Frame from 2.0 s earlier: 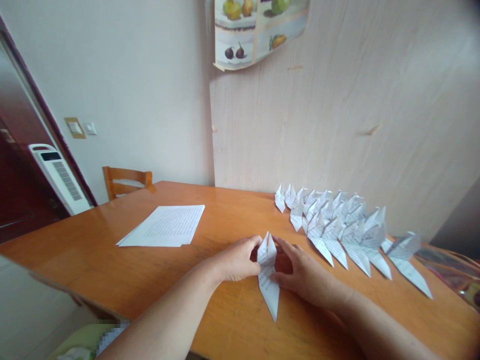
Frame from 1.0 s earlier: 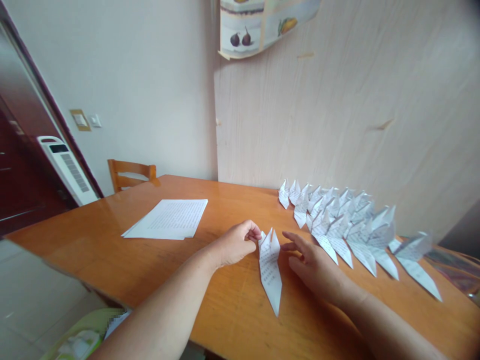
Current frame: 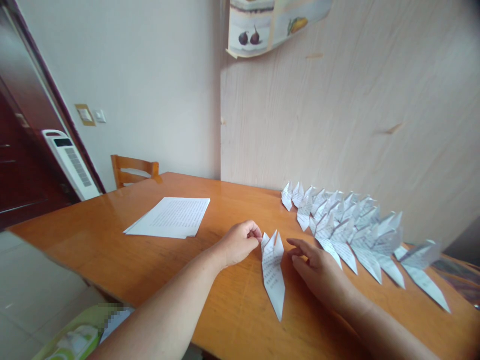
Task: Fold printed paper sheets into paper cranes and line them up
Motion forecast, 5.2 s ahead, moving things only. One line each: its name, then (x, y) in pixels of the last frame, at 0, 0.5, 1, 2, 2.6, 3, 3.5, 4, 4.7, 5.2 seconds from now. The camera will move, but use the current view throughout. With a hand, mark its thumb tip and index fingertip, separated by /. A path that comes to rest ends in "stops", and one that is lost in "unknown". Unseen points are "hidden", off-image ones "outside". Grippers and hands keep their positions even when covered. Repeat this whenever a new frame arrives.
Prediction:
printed paper crane: (273, 272) (273, 273) (273, 272) (268, 271) (267, 274) (266, 270) (268, 273) (269, 275) (269, 280) (269, 281)
left hand: (255, 243)/(262, 241) (255, 244)/(263, 241) (264, 236)/(268, 236) (274, 250)/(273, 249) (278, 251)/(277, 251) (279, 249)/(276, 251) (287, 249)/(279, 253) (285, 248)/(280, 254) (293, 252)/(285, 260) (291, 251)/(284, 260)
right hand: (297, 258)/(287, 241) (297, 258)/(287, 242) (297, 258)/(287, 241) (290, 252)/(282, 249) (290, 253)/(284, 255) (290, 250)/(288, 254) (292, 246)/(290, 256) (294, 242)/(293, 259) (295, 244)/(297, 261) (295, 247)/(301, 265)

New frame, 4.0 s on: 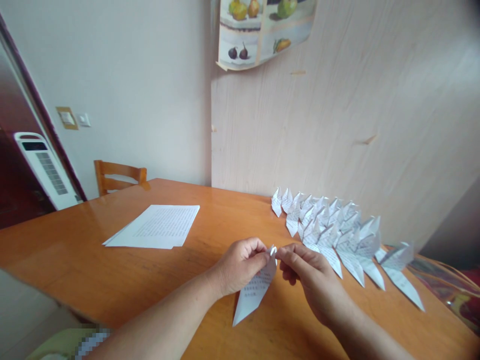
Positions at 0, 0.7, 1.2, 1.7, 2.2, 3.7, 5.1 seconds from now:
printed paper crane: (257, 285) (256, 290) (256, 291) (257, 288) (256, 286) (257, 284) (260, 260)
left hand: (273, 256)/(268, 262) (280, 260)/(273, 268) (278, 259)/(271, 268) (273, 257)/(268, 264) (271, 256)/(268, 263) (265, 260)/(268, 261) (243, 233)/(245, 234)
right hand: (280, 250)/(280, 266) (282, 252)/(284, 269) (282, 254)/(288, 273) (278, 253)/(284, 266) (280, 250)/(291, 269) (281, 256)/(283, 264) (276, 271)/(274, 276)

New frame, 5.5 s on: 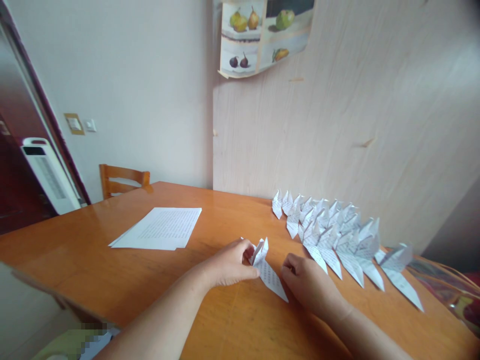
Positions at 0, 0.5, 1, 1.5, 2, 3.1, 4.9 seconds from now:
printed paper crane: (263, 266) (255, 260) (271, 232) (276, 221) (277, 220) (278, 220) (282, 220)
left hand: (257, 272)/(259, 259) (251, 254)/(252, 254) (267, 228)/(270, 227) (273, 219)/(273, 218) (278, 215)/(275, 214) (276, 220)/(273, 217) unknown

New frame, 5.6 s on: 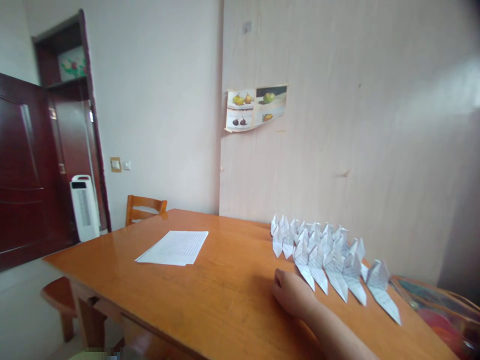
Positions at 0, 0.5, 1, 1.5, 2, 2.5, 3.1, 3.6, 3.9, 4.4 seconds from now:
right hand: (278, 284)/(277, 288) (275, 282)/(274, 284) (276, 282)/(275, 283) (277, 283)/(275, 285) (278, 283)/(278, 288) (278, 284)/(279, 289) (279, 286)/(280, 291) (278, 273)/(276, 274) (279, 272)/(276, 270) (267, 277)/(261, 269)

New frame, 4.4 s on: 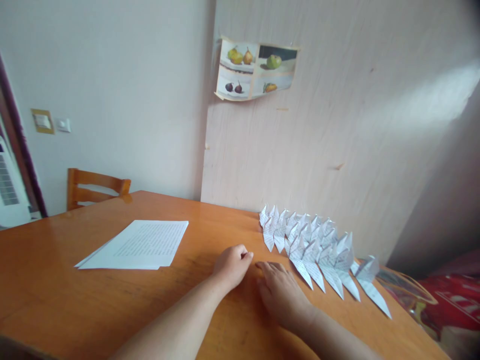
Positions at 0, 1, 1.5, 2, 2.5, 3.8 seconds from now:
printed paper crane: (269, 235) (247, 261) (250, 268) stops
left hand: (251, 254)/(246, 264) (243, 256)/(242, 242) (250, 257)/(251, 258) (252, 258)/(253, 259) stops
right hand: (264, 279)/(256, 269) (256, 266)/(249, 270) (263, 251)/(258, 249) stops

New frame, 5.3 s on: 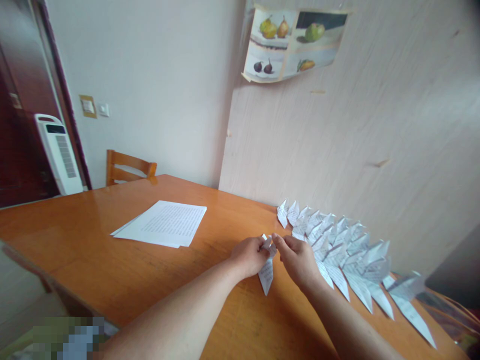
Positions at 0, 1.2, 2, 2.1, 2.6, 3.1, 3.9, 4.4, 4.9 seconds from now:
right hand: (274, 234)/(280, 256) (279, 238)/(278, 249) (278, 244)/(280, 254) (277, 244)/(280, 255) (289, 242)/(289, 252) (278, 244)/(281, 255) (280, 247)/(284, 253) (284, 252)/(284, 251) (285, 252)/(274, 242)

